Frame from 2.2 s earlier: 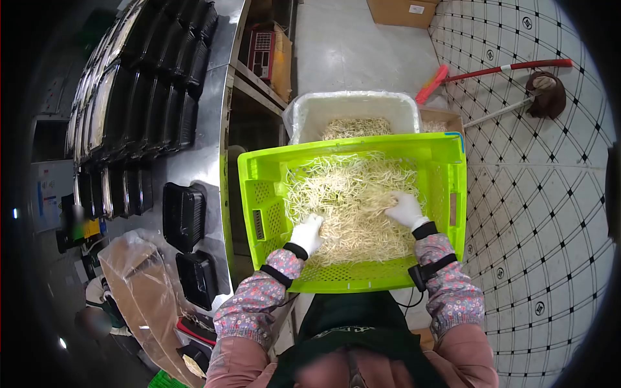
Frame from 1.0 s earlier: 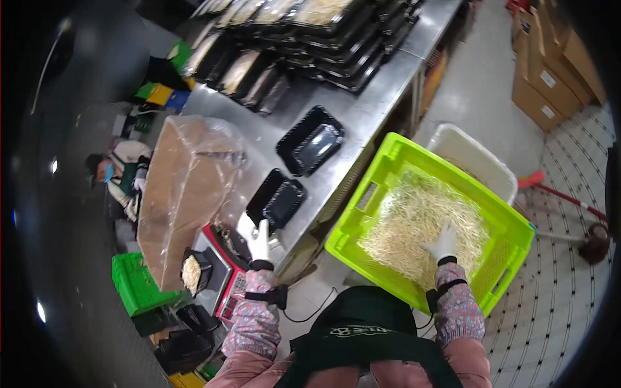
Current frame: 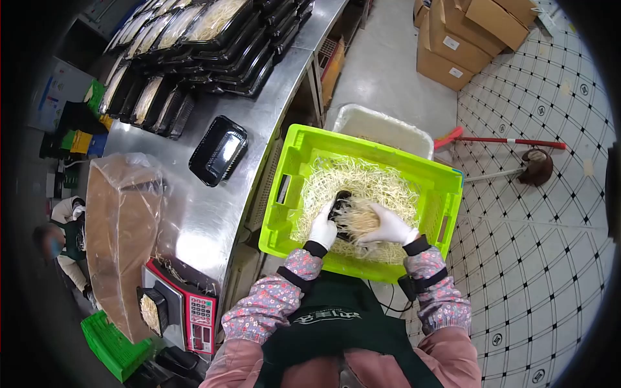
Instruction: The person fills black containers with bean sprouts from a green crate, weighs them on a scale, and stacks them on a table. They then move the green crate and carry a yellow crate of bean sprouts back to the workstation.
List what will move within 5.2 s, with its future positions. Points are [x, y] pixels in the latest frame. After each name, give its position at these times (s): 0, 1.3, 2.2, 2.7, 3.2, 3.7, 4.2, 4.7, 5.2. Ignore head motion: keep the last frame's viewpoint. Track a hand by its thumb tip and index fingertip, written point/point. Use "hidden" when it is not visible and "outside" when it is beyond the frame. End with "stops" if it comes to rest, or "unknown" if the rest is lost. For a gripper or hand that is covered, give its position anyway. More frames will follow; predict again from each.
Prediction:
black plastic container: [349, 217] [339, 221] [314, 221] [294, 222] [318, 223] [343, 221] [336, 218] [207, 228] [189, 234]
left hand: [328, 222]/[333, 202] [312, 230]/[311, 209] [286, 231]/[282, 213] [270, 237]/[264, 218] [292, 231]/[289, 213] [315, 227]/[314, 210] [302, 232]/[298, 213] [196, 256]/[190, 246] [197, 239]/[177, 231]
right hand: [367, 236]/[367, 204] [363, 216]/[369, 201] [382, 201]/[386, 189] [367, 241]/[378, 217] [399, 235]/[402, 232] [353, 232]/[356, 214] [316, 250]/[310, 221] [278, 230]/[272, 216] [180, 233]/[168, 214]

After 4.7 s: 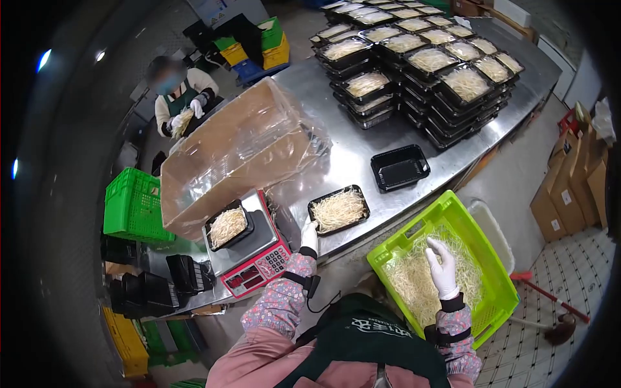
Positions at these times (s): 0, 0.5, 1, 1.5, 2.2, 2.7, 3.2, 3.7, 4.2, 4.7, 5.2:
black plastic container: [339, 210] [332, 204] [335, 200] [328, 187] [323, 172] stops
left hand: [318, 222]/[316, 211] [339, 213]/[329, 194] [337, 211]/[329, 190] [333, 193]/[325, 173] [331, 170]/[325, 153] [416, 277]/[428, 249] [406, 284]/[403, 265] [410, 290]/[405, 282] [445, 271]/[442, 266] [436, 247]/[436, 238] [378, 176]/[358, 167]
right hand: [429, 252]/[429, 241] [337, 198]/[339, 177] [334, 197]/[343, 181] [335, 174]/[343, 159] [352, 211]/[358, 187] [455, 320]/[475, 320] [439, 314]/[453, 321] [424, 298]/[433, 303] [456, 284]/[465, 279] [461, 258]/[474, 264] [451, 260]/[465, 250]

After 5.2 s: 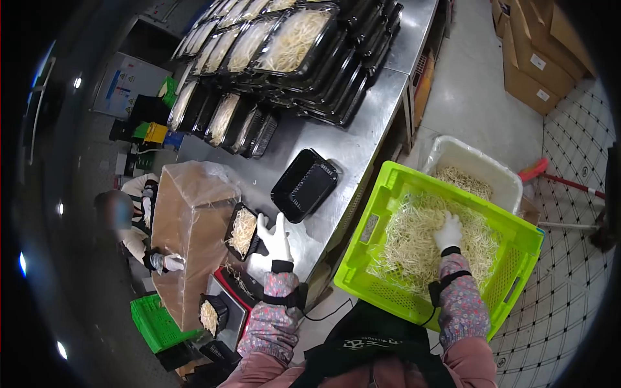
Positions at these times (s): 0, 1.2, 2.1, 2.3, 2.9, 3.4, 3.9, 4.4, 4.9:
black plastic container: [304, 185] [420, 269] [394, 268] [311, 266] [266, 257] [262, 262] [265, 263] [264, 266] [261, 269]
left hand: [280, 216]/[260, 216] [392, 254]/[401, 239] [360, 284]/[362, 263] [293, 294]/[288, 276] [267, 279]/[249, 270] [272, 271]/[245, 261] [274, 274]/[258, 260] [264, 287]/[251, 277] [259, 293]/[242, 285]
right hand: [435, 233]/[447, 212] [467, 313]/[470, 277] [385, 315]/[390, 287] [359, 306]/[358, 283] [268, 278]/[274, 275] [255, 258]/[246, 242] [269, 268]/[260, 257] [260, 267]/[254, 263] [257, 251]/[256, 250]

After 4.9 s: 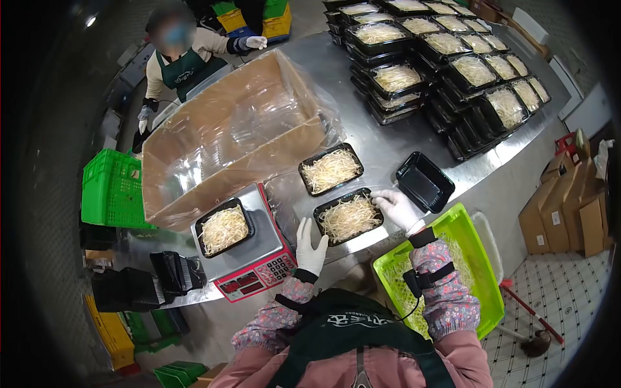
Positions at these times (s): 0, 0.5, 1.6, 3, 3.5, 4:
black plastic container: [348, 216] [345, 217] [348, 215] [327, 158] stops
black plastic container: [424, 181] [424, 181] [424, 181] [424, 181] [424, 181] [440, 162]
left hand: [325, 237]/[309, 220] [327, 235]/[319, 223] [331, 228]/[324, 219] [301, 179]/[289, 175] [435, 208]/[443, 194] [441, 174]/[444, 168]
right hand: [376, 201]/[370, 198] [354, 207]/[347, 205] [348, 220]/[357, 200] [465, 256]/[461, 252] [460, 330]/[464, 330] [455, 333]/[458, 330]

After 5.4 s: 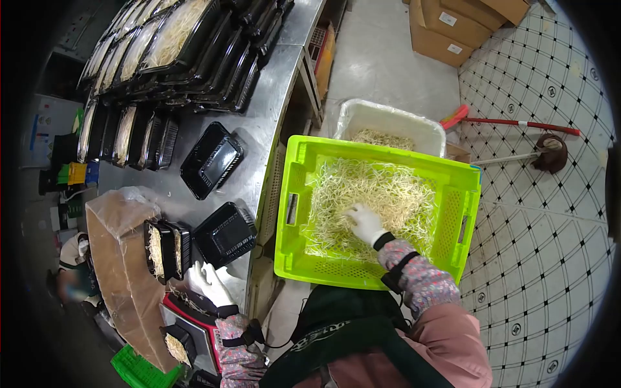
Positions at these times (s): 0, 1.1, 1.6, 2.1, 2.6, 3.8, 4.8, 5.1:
black plastic container: [224, 235] [349, 235] [347, 237] [316, 235] [318, 233] [282, 251] [199, 287] [204, 278]
left hand: [208, 266]/[194, 262] [320, 243]/[322, 224] [320, 248]/[318, 232] [291, 256]/[285, 238] [294, 255]/[289, 237] [261, 282]/[252, 257] [211, 301]/[188, 295] [216, 289]/[198, 282]
right hand: [353, 224]/[346, 215] [410, 238]/[407, 216] [426, 218]/[429, 206] [412, 225]/[415, 216] [387, 198]/[409, 176] [282, 292]/[266, 275] [191, 274]/[192, 266] [214, 286]/[200, 275]

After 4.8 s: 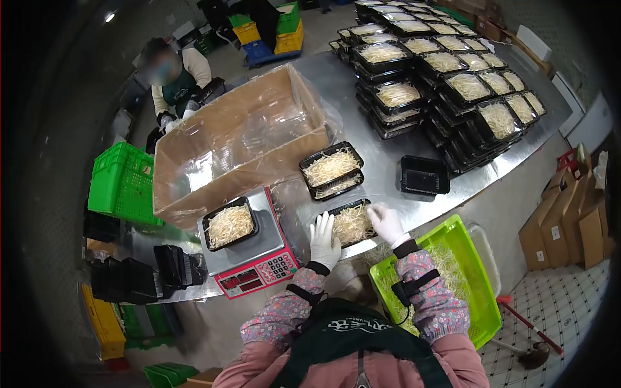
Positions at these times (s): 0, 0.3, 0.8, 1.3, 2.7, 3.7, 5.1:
lime green plastic crate: [439, 279] [439, 279] [439, 279] [439, 279] [460, 336] [453, 323] [469, 309]
left hand: [337, 238]/[331, 216] [346, 236]/[340, 218] [326, 231]/[329, 214] [326, 233]/[320, 218] [441, 284]/[437, 281] [436, 263]/[433, 262] [439, 247]/[436, 249]
right hand: [368, 212]/[369, 209] [348, 233]/[346, 216] [369, 213]/[364, 202] [336, 238]/[336, 217] outside outside [486, 377]/[476, 379]

